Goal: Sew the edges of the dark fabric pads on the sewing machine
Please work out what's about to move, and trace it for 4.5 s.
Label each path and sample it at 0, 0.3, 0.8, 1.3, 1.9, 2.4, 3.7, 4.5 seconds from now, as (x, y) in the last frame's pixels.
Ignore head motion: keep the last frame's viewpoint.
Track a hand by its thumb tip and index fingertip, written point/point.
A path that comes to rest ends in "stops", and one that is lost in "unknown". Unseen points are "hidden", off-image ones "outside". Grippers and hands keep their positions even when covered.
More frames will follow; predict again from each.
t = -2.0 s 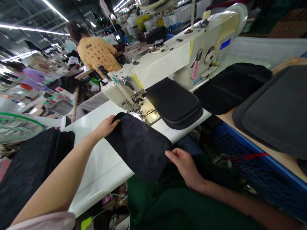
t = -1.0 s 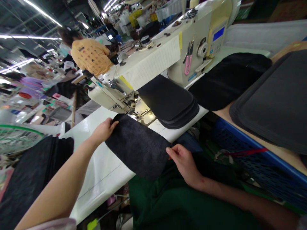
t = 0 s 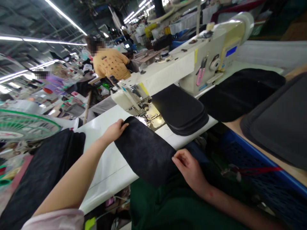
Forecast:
black suede-like fabric pad: (146, 149) (140, 162) (136, 166) (137, 167) (143, 165) (143, 162) (130, 128) (122, 120)
left hand: (128, 124)/(125, 127) (127, 126)/(124, 130) (126, 130)/(122, 132) (126, 130)/(125, 126) (144, 128)/(146, 122) (144, 127)/(145, 121) (145, 131)/(148, 128) (139, 131)/(146, 129)
right hand: (173, 159)/(175, 160) (173, 181)/(164, 181) (165, 185)/(160, 190) (164, 186)/(160, 189) (170, 191)/(165, 195) (171, 187)/(164, 191) (151, 141)/(148, 144) (147, 133)/(144, 130)

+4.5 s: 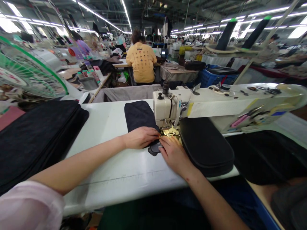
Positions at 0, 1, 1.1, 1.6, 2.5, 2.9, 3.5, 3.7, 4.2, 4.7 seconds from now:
black suede-like fabric pad: (141, 121) (127, 131) (123, 138) (122, 145) (122, 146) (124, 140) (123, 139) (122, 140) (119, 146) (119, 136)
left hand: (154, 142)/(161, 143) (158, 142)/(163, 141) (160, 142)/(163, 142) (160, 151)/(164, 147) (159, 157)/(163, 142) (157, 155)/(163, 141) (157, 154)/(165, 145) (158, 151)/(164, 142) (159, 156)/(166, 150) (157, 143)/(164, 139)
right hand: (160, 148)/(157, 142) (164, 159)/(162, 151) (164, 159)/(162, 151) (166, 159)/(163, 152) stops

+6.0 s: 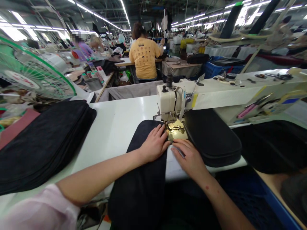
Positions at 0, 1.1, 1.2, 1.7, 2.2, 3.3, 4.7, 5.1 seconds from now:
black suede-like fabric pad: (143, 167) (153, 168) (152, 167) (149, 165) (149, 164) (157, 159) (162, 166) (162, 167)
left hand: (169, 141)/(168, 131) (169, 148)/(164, 130) (168, 151)/(164, 132) (167, 148)/(168, 131) (167, 148)/(169, 133) (168, 186)/(175, 168) (177, 219)/(181, 201) (178, 218)/(181, 201)
right hand: (173, 148)/(171, 146) (173, 155)/(169, 154) (174, 157)/(169, 155) (171, 152)/(166, 148) (171, 152)/(166, 147) (189, 181)/(187, 180) (190, 202)/(179, 198) (189, 205)/(181, 203)

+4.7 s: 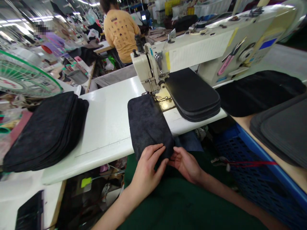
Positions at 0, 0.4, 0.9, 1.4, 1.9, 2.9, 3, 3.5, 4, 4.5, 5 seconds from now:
black suede-like fabric pad: (150, 129) (150, 129) (151, 129) (150, 132) (151, 130) (149, 134) (148, 133) (150, 130) (149, 130) (145, 131) (143, 119)
left hand: (165, 160)/(167, 149) (166, 159)/(168, 149) (167, 160)/(170, 152) (134, 153)/(142, 160) (145, 149)/(145, 152) (143, 154)/(146, 154) (143, 154)/(146, 154) (153, 161)/(151, 161) (169, 157)/(171, 166) (164, 133)/(165, 122) (159, 119)/(160, 110)
right hand: (174, 148)/(167, 149) (173, 150)/(169, 151) (171, 152)/(170, 155) (169, 156)/(167, 156) (159, 147)/(163, 141) (138, 126)/(143, 111) (149, 125)/(153, 112) (173, 147)/(173, 151) (176, 151)/(173, 146) (175, 156)/(167, 157) (169, 135)/(161, 138)

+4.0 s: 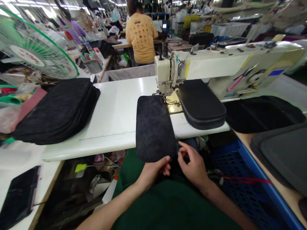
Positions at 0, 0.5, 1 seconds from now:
black suede-like fabric pad: (155, 128) (152, 127) (152, 116)
left hand: (171, 156)/(170, 165) (170, 133)/(172, 123) (167, 120)/(168, 111)
right hand: (178, 152)/(175, 147) (178, 156)/(169, 156) (174, 135)/(167, 136)

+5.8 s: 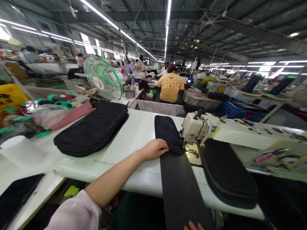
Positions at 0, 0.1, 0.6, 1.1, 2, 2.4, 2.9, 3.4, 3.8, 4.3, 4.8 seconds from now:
black suede-like fabric pad: (168, 135) (168, 135) (168, 134) (169, 134) (168, 135) (169, 134) (171, 132) (166, 134) (156, 141) (155, 142) (154, 138)
dark grey foam insert: hidden hidden (178, 174) (177, 159) hidden hidden hidden hidden hidden hidden hidden
left hand: (168, 150)/(169, 152) (169, 150)/(170, 153) (170, 151)/(171, 153) (171, 151)/(172, 153) (175, 147)/(179, 146) (176, 155)/(186, 157) (175, 152)/(183, 156) (178, 153)/(187, 153) (183, 156)/(187, 152) (180, 164)/(186, 162) (181, 151)/(186, 150)

